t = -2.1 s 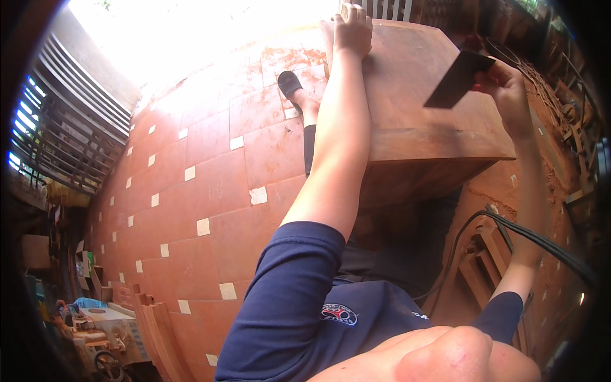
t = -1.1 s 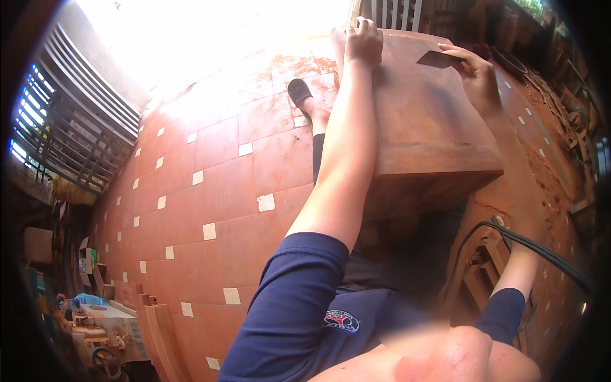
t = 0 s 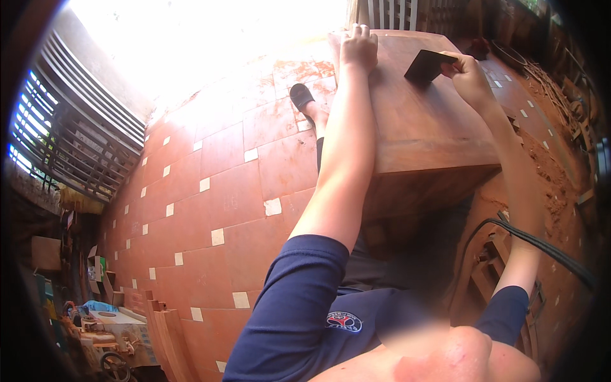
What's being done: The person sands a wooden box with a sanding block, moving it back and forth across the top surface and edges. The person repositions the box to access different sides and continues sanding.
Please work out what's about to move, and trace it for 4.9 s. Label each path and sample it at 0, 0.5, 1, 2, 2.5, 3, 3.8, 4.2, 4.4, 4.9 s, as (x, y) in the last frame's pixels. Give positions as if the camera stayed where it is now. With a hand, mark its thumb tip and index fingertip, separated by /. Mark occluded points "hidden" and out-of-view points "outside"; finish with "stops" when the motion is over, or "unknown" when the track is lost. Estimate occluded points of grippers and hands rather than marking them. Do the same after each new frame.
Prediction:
dark flat rectangular scraper: (428, 67) (460, 83) (438, 77) (440, 95) (432, 55) (441, 117) (439, 129) (462, 96) (439, 88) (486, 130)
left hand: (368, 45)/(368, 39) (362, 42)/(361, 34) (364, 46)/(364, 36) (369, 46)/(368, 45) (368, 46)/(366, 44) (365, 45)/(361, 41) (369, 47)/(368, 37) (365, 45)/(364, 32) (366, 44)/(366, 29) (359, 44)/(358, 30)
right hand: (443, 64)/(432, 52) (473, 71)/(461, 57) (457, 81)/(443, 66) (472, 96)/(446, 87) (448, 55)/(440, 42) (463, 129)/(447, 113) (464, 143)/(449, 128) (480, 103)/(472, 91) (459, 100)/(444, 81) (500, 141)/(498, 129)

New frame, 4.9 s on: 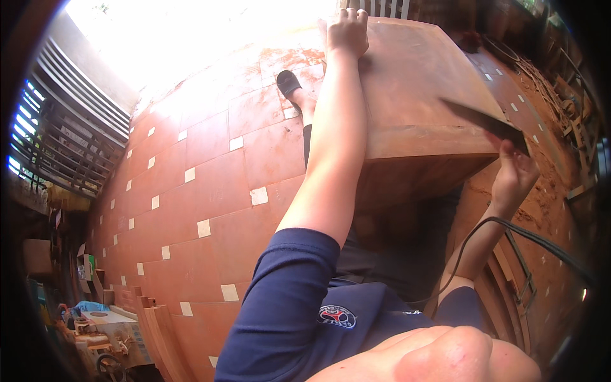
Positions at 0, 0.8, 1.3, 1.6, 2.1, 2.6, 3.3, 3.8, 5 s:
dark flat rectangular scraper: (487, 123) (450, 126) (449, 96) (444, 129) (429, 85) (464, 130) (463, 117) (436, 39) (425, 81)
left hand: (358, 30)/(358, 16) (359, 33)/(360, 19) (359, 34)/(358, 18) (361, 33)/(358, 20) (363, 34)/(361, 21) (361, 34)/(359, 22) (357, 35)/(358, 25) (362, 35)/(362, 24) (348, 34)/(349, 25)
right hand: (501, 135)/(499, 123) (473, 135)/(465, 127) (459, 108)/(452, 93) (461, 128)/(455, 120) (445, 97)/(432, 80) (482, 134)/(478, 123) (483, 126)/(478, 119) (449, 45)/(440, 30) (429, 83)/(412, 65)

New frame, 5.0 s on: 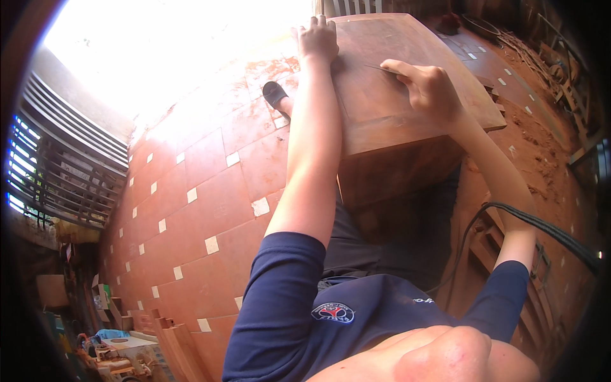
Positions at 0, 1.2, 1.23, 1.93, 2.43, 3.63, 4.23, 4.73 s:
dark flat rectangular scraper: (384, 70) (418, 73) (414, 68) (419, 79) (381, 52) (410, 96) (385, 43) (413, 109)
left hand: (307, 39)/(307, 30) (317, 38)/(317, 30) (318, 39)/(317, 30) (318, 36)/(318, 24) (311, 38)/(300, 26) (313, 40)/(304, 30) (311, 40)/(300, 27) (307, 43)/(292, 30)
right hand: (388, 71)/(368, 57) (439, 78)/(423, 66) (435, 74)/(418, 62) (439, 70)/(426, 65) (405, 60)/(380, 47) (434, 93)/(423, 91) (410, 48)/(386, 34) (447, 116)/(423, 101)

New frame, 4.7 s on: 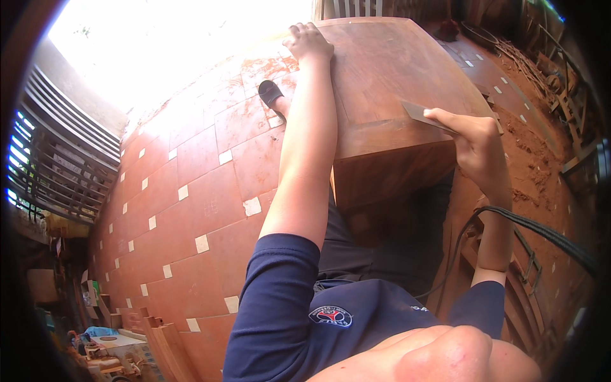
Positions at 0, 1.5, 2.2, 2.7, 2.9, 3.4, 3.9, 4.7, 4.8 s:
dark flat rectangular scraper: (423, 116) (424, 107) (417, 69) (400, 55) (400, 74) (439, 87) (386, 70) (399, 49) (398, 62)
left hand: (321, 42)/(307, 28) (328, 42)/(318, 35) (328, 42)/(315, 32) (329, 40)/(314, 28) (335, 40)/(319, 26) (330, 41)/(314, 26) (308, 43)/(293, 28) (328, 40)/(313, 25) (327, 42)/(312, 25)
right hand: (455, 126)/(434, 109) (460, 113)/(448, 99) (432, 53)/(425, 51) (418, 60)/(409, 52) (423, 89)/(410, 78) (456, 79)/(464, 79) (405, 70)/(405, 68) (416, 53)/(415, 48) (417, 68)/(412, 62)

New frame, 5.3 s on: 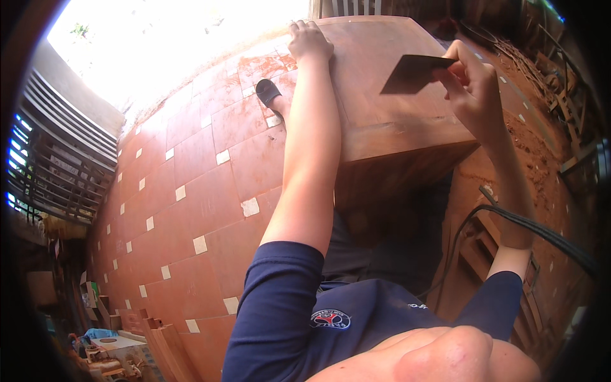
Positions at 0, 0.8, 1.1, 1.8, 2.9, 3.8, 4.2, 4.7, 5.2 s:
dark flat rectangular scraper: (414, 74) (425, 118) (411, 40) (433, 113) (441, 54) (407, 35) (397, 67) (410, 23) (442, 121)
left hand: (321, 39)/(307, 26) (327, 38)/(312, 26) (323, 39)/(308, 26) (327, 38)/(312, 26) (322, 35)/(317, 23) (329, 36)/(324, 22) (326, 39)/(318, 24) stops
right hand: (436, 66)/(445, 66) (463, 118)/(467, 124) (432, 38)/(434, 34) (460, 108)/(465, 108) (467, 57)/(476, 63) (432, 35)/(435, 31) (420, 71)/(415, 66) (434, 24)/(433, 18) (471, 113)/(477, 118)

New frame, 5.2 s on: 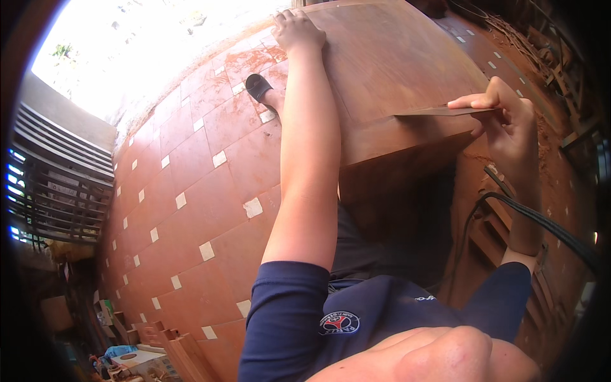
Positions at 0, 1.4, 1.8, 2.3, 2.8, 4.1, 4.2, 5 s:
dark flat rectangular scraper: (443, 112) (353, 29) (370, 70) (397, 44) hidden (405, 60) (401, 55) (407, 26)
left hand: (311, 28)/(297, 16) (358, 35)/(369, 28) (362, 52)/(367, 38) (395, 26)/(391, 20) outside (411, 44)/(410, 40) (404, 36)/(404, 32) (413, 32)/(408, 23)
right hand: (473, 102)/(480, 108) (438, 180)/(447, 180) (423, 182)/(443, 183) (422, 171)/(447, 180) (428, 168)/(447, 180) (470, 180)/(472, 172) (481, 173)/(483, 163) (448, 109)/(436, 99)

